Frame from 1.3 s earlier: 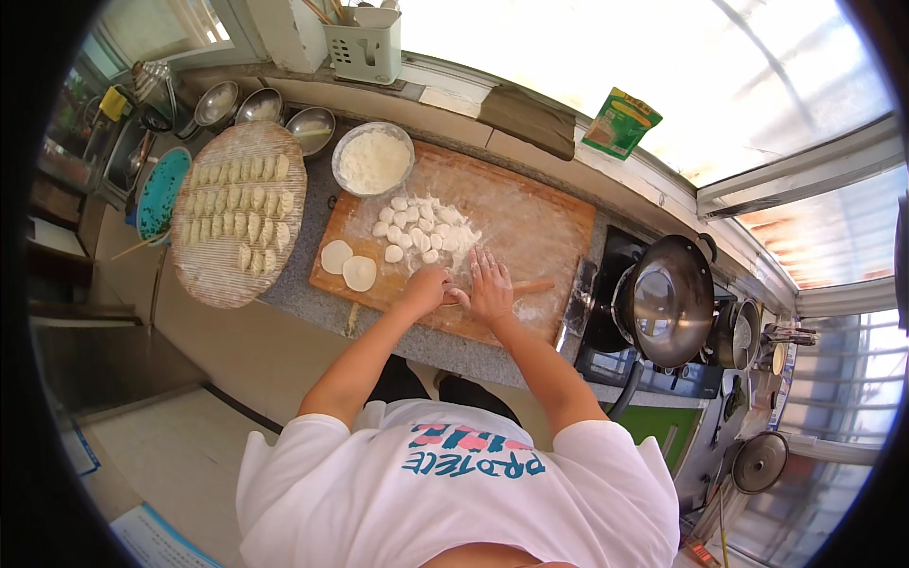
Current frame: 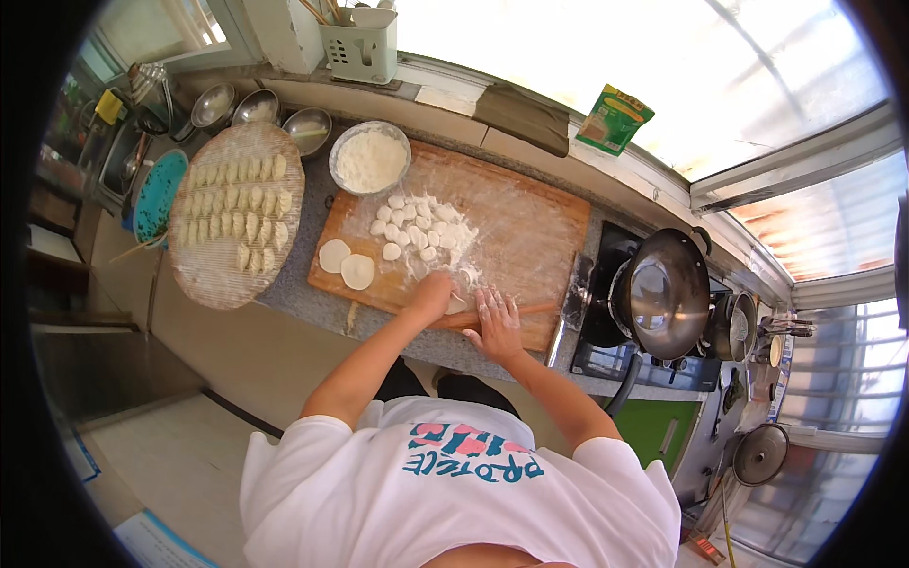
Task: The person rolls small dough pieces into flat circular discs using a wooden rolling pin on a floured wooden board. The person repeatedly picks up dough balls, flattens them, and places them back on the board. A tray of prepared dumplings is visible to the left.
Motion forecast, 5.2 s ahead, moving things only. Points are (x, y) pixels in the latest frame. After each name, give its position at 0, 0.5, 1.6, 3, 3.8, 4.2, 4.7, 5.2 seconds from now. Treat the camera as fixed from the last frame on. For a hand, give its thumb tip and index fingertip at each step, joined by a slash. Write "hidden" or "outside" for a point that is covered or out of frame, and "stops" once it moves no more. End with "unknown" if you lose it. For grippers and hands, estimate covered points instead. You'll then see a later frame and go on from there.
right hand: (462, 326)/(481, 286) (460, 325)/(479, 284) (460, 328)/(478, 285) (461, 308)/(480, 264) (476, 326)/(478, 309) (463, 319)/(473, 280) (472, 331)/(478, 309) (462, 334)/(477, 290)

